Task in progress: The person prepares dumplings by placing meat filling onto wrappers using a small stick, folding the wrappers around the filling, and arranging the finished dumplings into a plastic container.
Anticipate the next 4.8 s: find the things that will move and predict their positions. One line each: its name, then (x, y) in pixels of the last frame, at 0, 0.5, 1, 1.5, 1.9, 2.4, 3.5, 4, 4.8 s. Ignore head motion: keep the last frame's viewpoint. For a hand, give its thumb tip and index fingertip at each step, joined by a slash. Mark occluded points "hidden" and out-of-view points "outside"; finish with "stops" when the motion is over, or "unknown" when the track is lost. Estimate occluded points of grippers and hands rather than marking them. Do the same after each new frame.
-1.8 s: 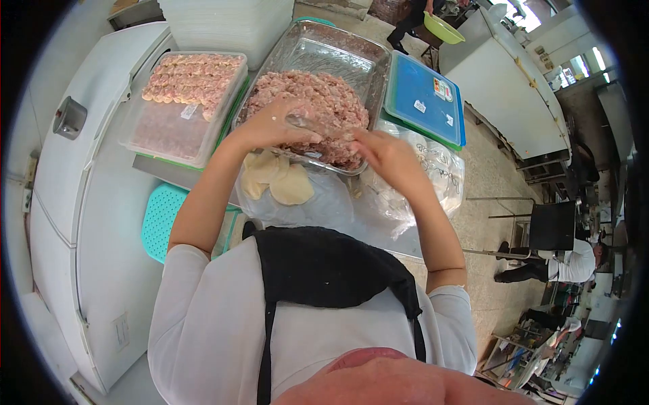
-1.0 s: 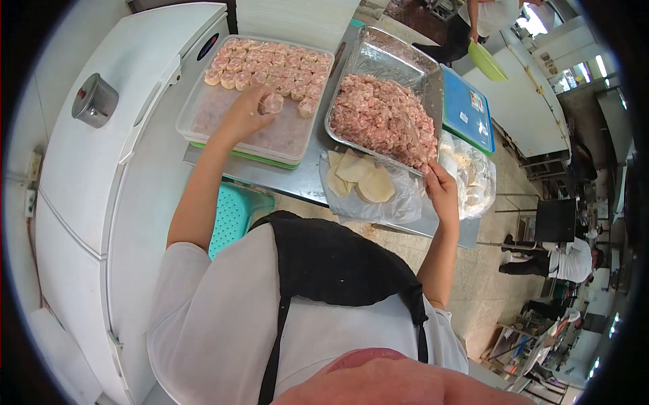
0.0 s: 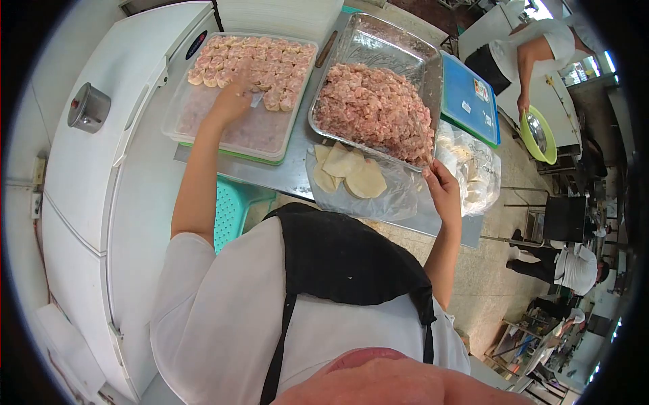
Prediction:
flat spreader stick: (422, 144) (431, 153) (429, 152) (424, 149) (420, 165) (364, 139) (418, 118) (443, 133) (416, 128)
round dumpling wrapper: hidden hidden (355, 166) (368, 165) (337, 125) (289, 94) (388, 104) (419, 113) (381, 118)
left hand: (248, 90)/(248, 55) (251, 95)/(252, 64) (353, 165)/(352, 156) (368, 163)/(363, 159) (329, 125)/(330, 110) (269, 79)/(275, 75) (367, 73)/(382, 80) (425, 118)/(423, 80) (389, 130)/(380, 103)
right hand: (426, 168)/(425, 160) (454, 162)/(456, 160) (449, 159)/(450, 159) (445, 155)/(446, 158) (439, 167)/(439, 169) (380, 147)/(382, 148) (440, 144)/(439, 135) (462, 149)/(449, 142) (436, 141)/(434, 133)

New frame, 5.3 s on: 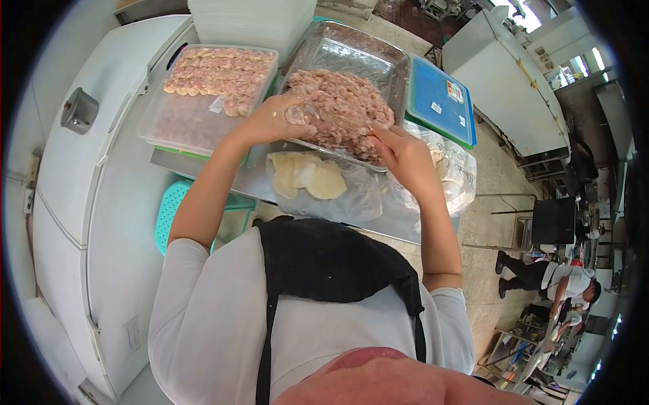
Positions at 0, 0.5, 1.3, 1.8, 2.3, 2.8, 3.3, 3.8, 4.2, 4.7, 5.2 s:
flat spreader stick: (343, 123) (247, 122) (347, 144) (400, 156) (392, 136) (387, 152) (374, 147) (345, 120) (347, 111) (349, 112) (357, 104)
round dumpling wrapper: (299, 114) (226, 113) (221, 102) stops
round dumpling wrapper: hidden hidden hidden hidden hidden (328, 167) (302, 138) (308, 108) (325, 98) (328, 103) (311, 97)
left hand: (312, 130)/(307, 104) (234, 128)/(233, 107) (224, 106)/(215, 76) (216, 113)/(214, 82) (331, 178)/(332, 168) (330, 166)/(325, 165) (297, 126)/(297, 122) (297, 90)/(309, 89) (297, 67)/(329, 72) (327, 82)/(332, 79) (299, 73)/(313, 73)
right hand: (368, 144)/(369, 131) (275, 141)/(281, 132) (356, 173)/(352, 167) (421, 157)/(431, 164) (419, 145)/(418, 145) (399, 157)/(404, 158) (395, 147)/(402, 150) (363, 126)/(363, 129) (358, 132)/(358, 119) (369, 128)/(370, 121) (378, 129)/(380, 125)

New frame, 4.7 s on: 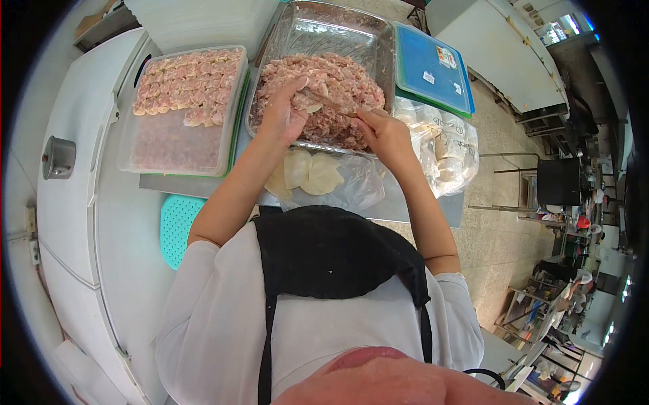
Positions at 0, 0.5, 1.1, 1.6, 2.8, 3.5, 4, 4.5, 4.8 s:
flat spreader stick: (333, 104) (341, 94) (359, 93) (360, 124) (381, 102) (322, 129) (317, 139) (367, 139) (372, 142)
round dumpling wrapper: (307, 98) (289, 93) (304, 85) (336, 115) (324, 107) (167, 128) (180, 118) stops
left hand: (301, 75)/(307, 69) (269, 69)/(285, 64) (281, 67)/(300, 61) (348, 131)/(346, 110) (344, 124)/(330, 91) (173, 138)/(165, 117) (184, 121)/(168, 87) (204, 130)/(198, 104) (322, 177)/(322, 165)
right hand: (357, 120)/(358, 110) (368, 119)/(369, 114) (385, 110)/(382, 104) (389, 134)/(381, 123) (416, 127)/(411, 113) (344, 163)/(344, 153) (334, 171)/(334, 165) (387, 138)/(399, 140) (391, 141)/(396, 142)

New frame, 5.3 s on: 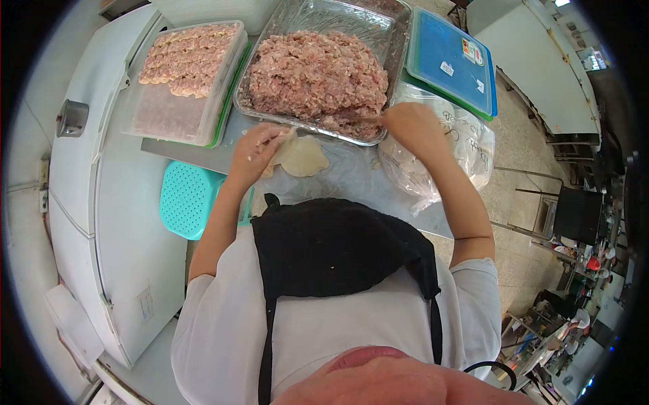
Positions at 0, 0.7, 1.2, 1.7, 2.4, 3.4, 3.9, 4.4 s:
flat spreader stick: (361, 118) (304, 120) (289, 60) (307, 77) (350, 94) (320, 109) (231, 85) (255, 101)
round dumpling wrapper: (284, 140) (208, 82) (262, 66) (282, 62) (305, 80) (291, 97) (204, 100) (154, 97)
left hand: (281, 139)/(281, 130) (205, 73)/(194, 75) (241, 47)/(260, 40) (238, 37)/(288, 32) (324, 93)/(323, 50) (309, 118)/(315, 83) (212, 120)/(212, 81) (155, 103)/(146, 81)
right hand: (384, 118)/(396, 121) (314, 125)/(328, 129) (311, 72)/(317, 60) (347, 102)/(350, 90) (392, 112)/(388, 108) (364, 128)/(358, 113) (274, 111)/(276, 91) (269, 130)/(278, 113)

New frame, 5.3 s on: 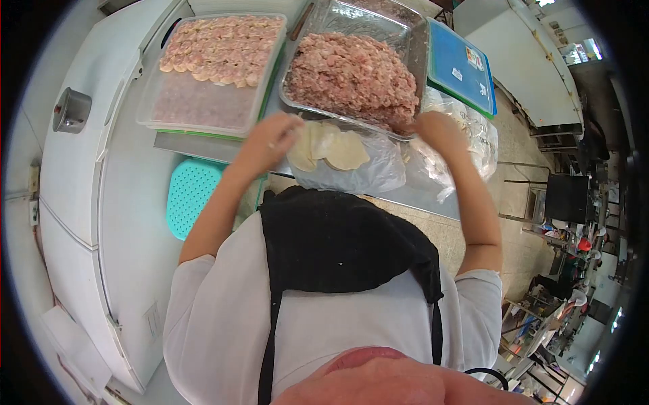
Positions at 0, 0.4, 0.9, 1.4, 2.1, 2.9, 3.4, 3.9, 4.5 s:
flat spreader stick: (400, 125) (401, 107) (386, 114) (365, 117) (362, 77) (418, 90) (406, 89) (421, 88) (373, 75)
round dumpling wrapper: hidden hidden hidden (327, 135) (335, 61) (379, 63) (360, 82) (375, 82) (291, 79)
left hand: (295, 135)/(298, 120) (313, 133)/(311, 128) (359, 150)/(360, 137) (318, 133)/(326, 121) (294, 25)/(332, 29) (396, 68)/(384, 29) (382, 94)/(374, 75) (399, 97)/(392, 53) (313, 99)/(303, 61)
right hand: (411, 119)/(422, 123) (423, 112)/(428, 115) (401, 114)/(405, 114) (390, 129)/(390, 129) (386, 95)/(387, 88) (441, 100)/(425, 102) (432, 99)/(425, 87) (453, 112)/(445, 103) (405, 99)/(402, 88)

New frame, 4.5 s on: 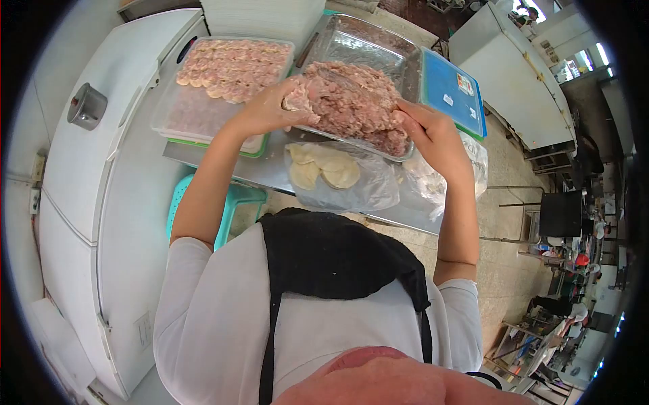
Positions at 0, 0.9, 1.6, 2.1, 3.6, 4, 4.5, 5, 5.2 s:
flat spreader stick: (367, 96) (364, 116) (408, 142) (417, 131) (350, 83) (380, 101) (412, 110) (401, 106) (398, 115)
round dumpling wrapper: (298, 99) (200, 90) stops
round dumpling wrapper: hidden hidden hidden (328, 151) (337, 76) (341, 84) (383, 96) (353, 101) (357, 102)
left hand: (317, 117)/(309, 84) (204, 91)/(191, 70) (246, 95)/(243, 70) (330, 158)/(325, 152) (306, 54)/(336, 56) (308, 50)/(337, 57) (391, 101)/(393, 63) (369, 113)/(354, 90) (368, 115)/(352, 84)
right hand: (394, 116)/(392, 107) (380, 146)/(382, 140) (428, 143)/(437, 147) (436, 136)/(437, 137) (370, 107)/(368, 104) (405, 121)/(406, 112) (439, 124)/(428, 120) (427, 125)/(425, 114) (419, 125)/(416, 118)

